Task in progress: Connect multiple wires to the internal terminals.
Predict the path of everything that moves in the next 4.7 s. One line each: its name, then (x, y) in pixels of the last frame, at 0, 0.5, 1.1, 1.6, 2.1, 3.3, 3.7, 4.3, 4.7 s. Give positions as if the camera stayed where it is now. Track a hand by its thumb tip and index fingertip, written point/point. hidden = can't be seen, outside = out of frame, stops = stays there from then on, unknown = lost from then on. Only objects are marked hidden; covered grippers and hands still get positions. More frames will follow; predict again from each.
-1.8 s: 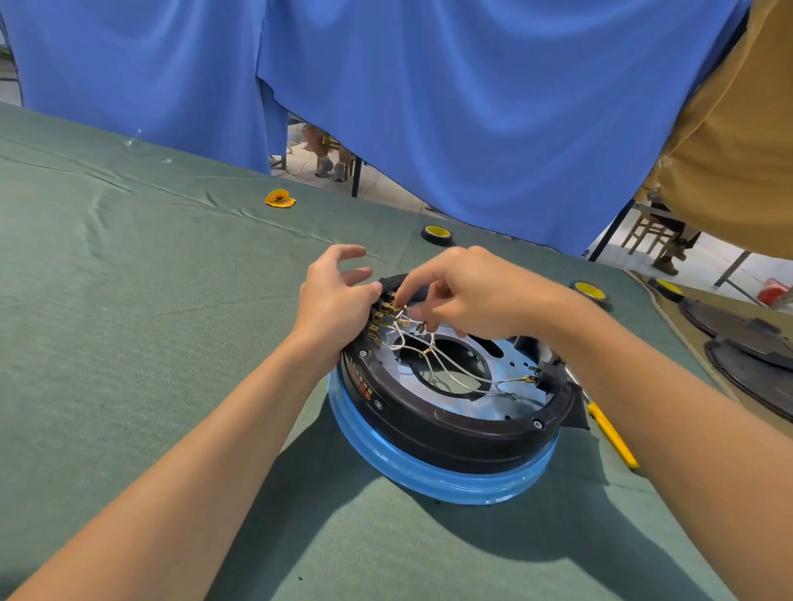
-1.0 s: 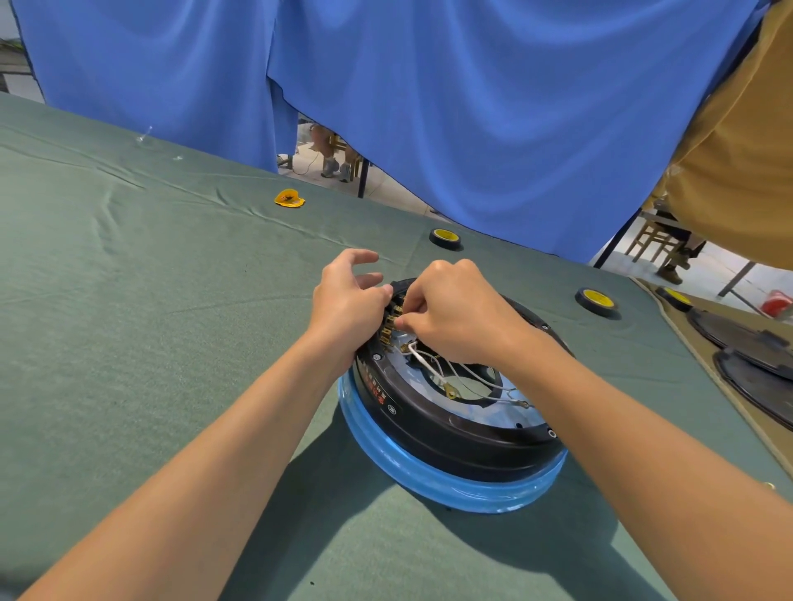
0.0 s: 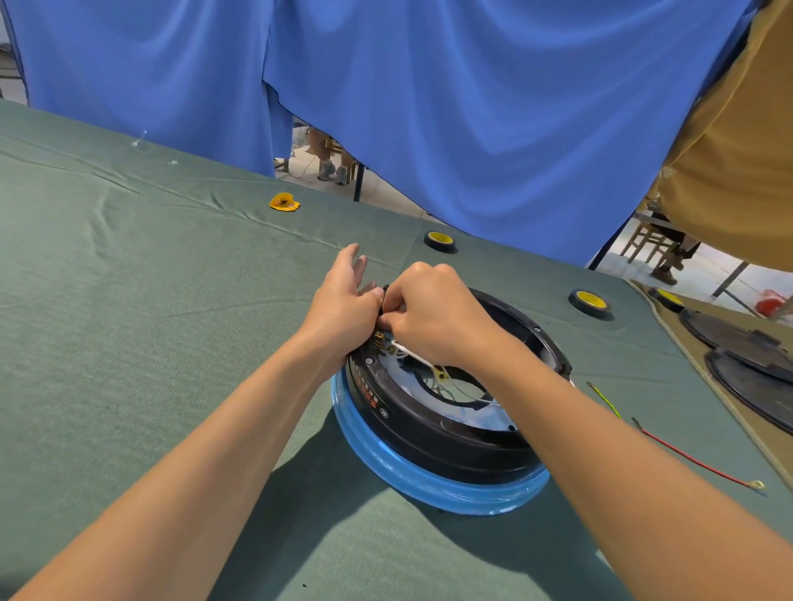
left hand: (377, 291)/(355, 242) (367, 312)/(359, 265) (367, 307)/(360, 274) (363, 306)/(360, 273) (365, 303)/(361, 271) (366, 304)/(361, 271) (362, 306)/(357, 273) (357, 307)/(366, 283) (386, 299)/(392, 285)
right hand: (382, 311)/(381, 318) (385, 322)/(381, 321) (420, 337)/(409, 343) (420, 343)/(396, 342) (401, 336)/(391, 336) (386, 331)/(393, 345) (383, 330)/(394, 336) (459, 267)/(453, 298) (439, 337)/(459, 358)

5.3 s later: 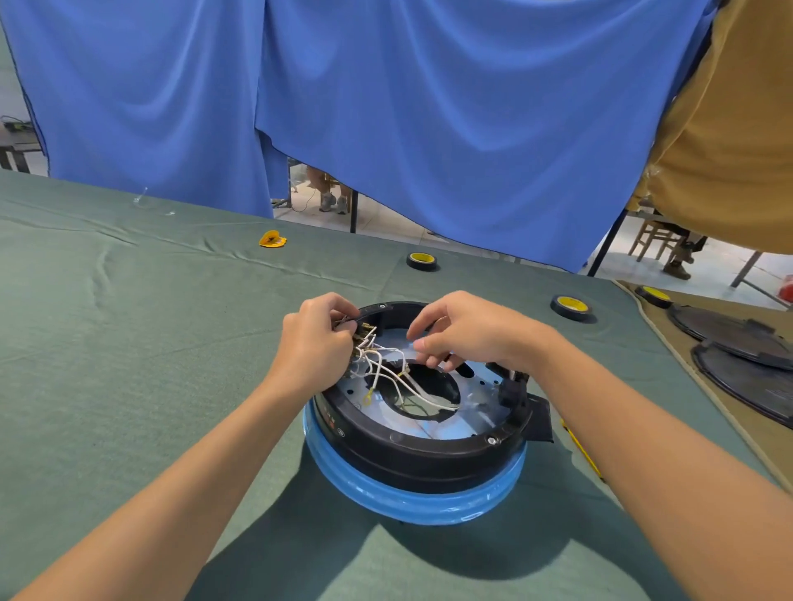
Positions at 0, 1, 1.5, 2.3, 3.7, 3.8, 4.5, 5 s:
black and blue electric cooker: (419, 413) (416, 413) (416, 434) (406, 460) stops
left hand: (348, 321)/(360, 316) (465, 372)/(468, 371) (494, 391)/(477, 370) (457, 357)/(462, 366) (460, 347)/(462, 367) (454, 361)/(454, 373) stops
right hand: (414, 346)/(406, 341) (467, 386)/(496, 356) (492, 402)/(473, 353) (482, 355)/(472, 349) stops

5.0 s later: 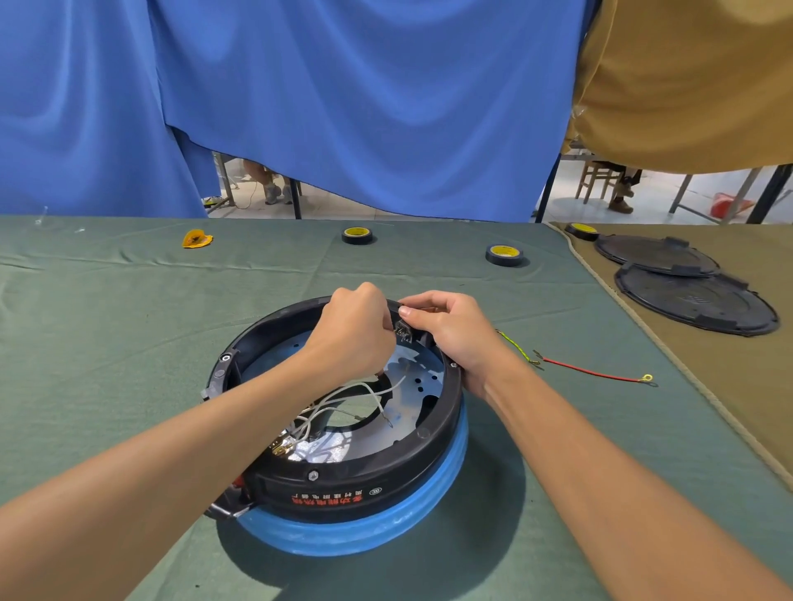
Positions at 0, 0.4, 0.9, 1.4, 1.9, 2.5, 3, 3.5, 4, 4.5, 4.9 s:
yellow-green wire: (517, 346) (517, 346) (506, 342) (495, 339) (411, 307) (382, 297) (376, 319) (361, 313) hidden hidden hidden
left hand: (379, 327)/(385, 335) (381, 325)/(383, 329) (392, 297)/(382, 307) (385, 321)/(405, 297) (402, 283)/(405, 274) (365, 318)/(372, 320) (390, 286)/(403, 269) (370, 264)/(379, 263) (387, 312)/(387, 318) (393, 316)/(389, 320) (385, 313)/(381, 317)
right hand: (401, 313)/(396, 309) (401, 313)/(395, 309) (480, 311)/(475, 314) (512, 331)/(502, 319) (426, 306)/(428, 278) (408, 293)/(419, 254) (400, 287)/(417, 228) (400, 278)/(421, 222) (416, 276)/(417, 281) (412, 282)/(411, 290) (403, 294)/(399, 307)

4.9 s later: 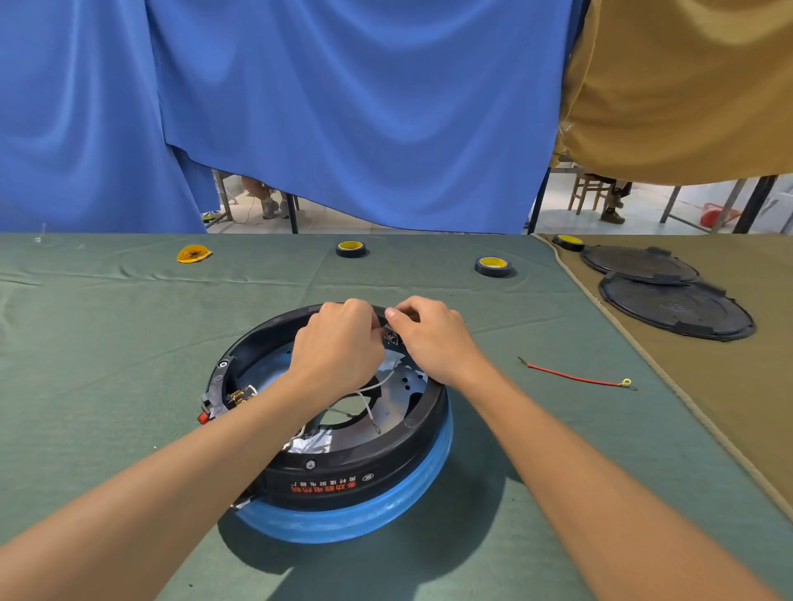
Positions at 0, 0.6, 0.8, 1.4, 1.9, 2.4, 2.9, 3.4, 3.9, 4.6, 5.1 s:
right hand: (390, 305)/(388, 317) (404, 312)/(388, 313) (404, 312)/(388, 313) (405, 312)/(391, 311) (407, 312)/(395, 316) (407, 311)/(394, 313) (407, 311)/(394, 313) (408, 311)/(395, 314) (408, 316)/(394, 320) (377, 326)/(385, 322) (387, 327)/(389, 324)

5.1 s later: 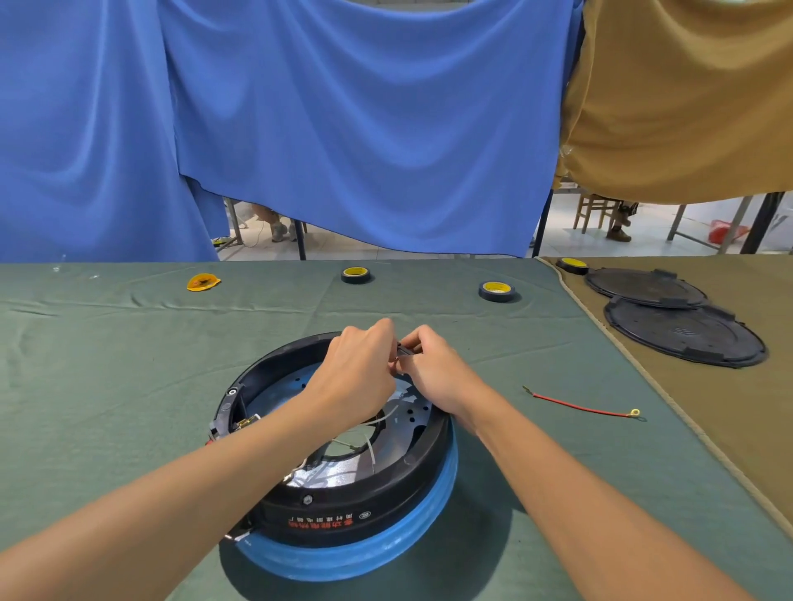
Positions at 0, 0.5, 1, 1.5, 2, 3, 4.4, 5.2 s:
red wire with ring terminal: (581, 408) (581, 408) (581, 408) (534, 394) (505, 362) (357, 339) (299, 378) hidden
left hand: (371, 362)/(385, 352) (377, 357)/(376, 365) (436, 344)/(409, 352) (456, 362)/(430, 357) (454, 353)/(432, 347) (361, 279)/(377, 284) (380, 359)/(380, 356) (380, 366)/(381, 360)
right hand: (390, 358)/(392, 354) (398, 341)/(395, 350) (461, 328)/(448, 340) (540, 377)/(539, 380) (508, 356)/(508, 359) (409, 303)/(397, 303) (408, 336)/(403, 334) (407, 341)/(402, 337)

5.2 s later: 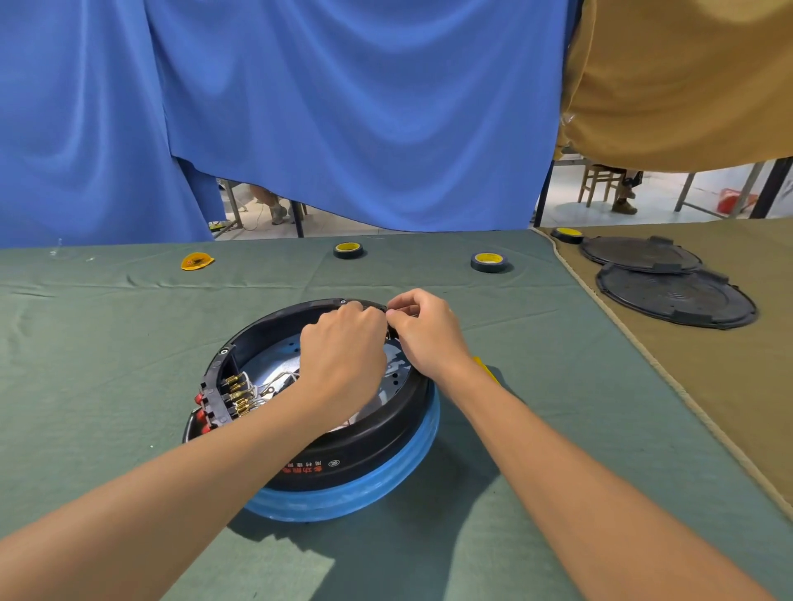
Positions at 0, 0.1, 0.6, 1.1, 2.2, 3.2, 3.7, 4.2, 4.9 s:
left hand: (363, 333)/(365, 328) (365, 330)/(365, 324) (372, 325)/(375, 319) (366, 332)/(375, 328) (375, 331)/(369, 319) (377, 338)/(371, 325) (380, 334)/(374, 328) (383, 325)/(369, 319) (373, 347)/(361, 329)
right hand: (390, 308)/(386, 305) (391, 308)/(385, 306) (391, 308)/(386, 308) (396, 308)/(389, 307) (396, 310)/(390, 308) (398, 312)/(390, 308) (397, 312)/(389, 308) (411, 315)/(393, 310) (399, 332)/(377, 330)

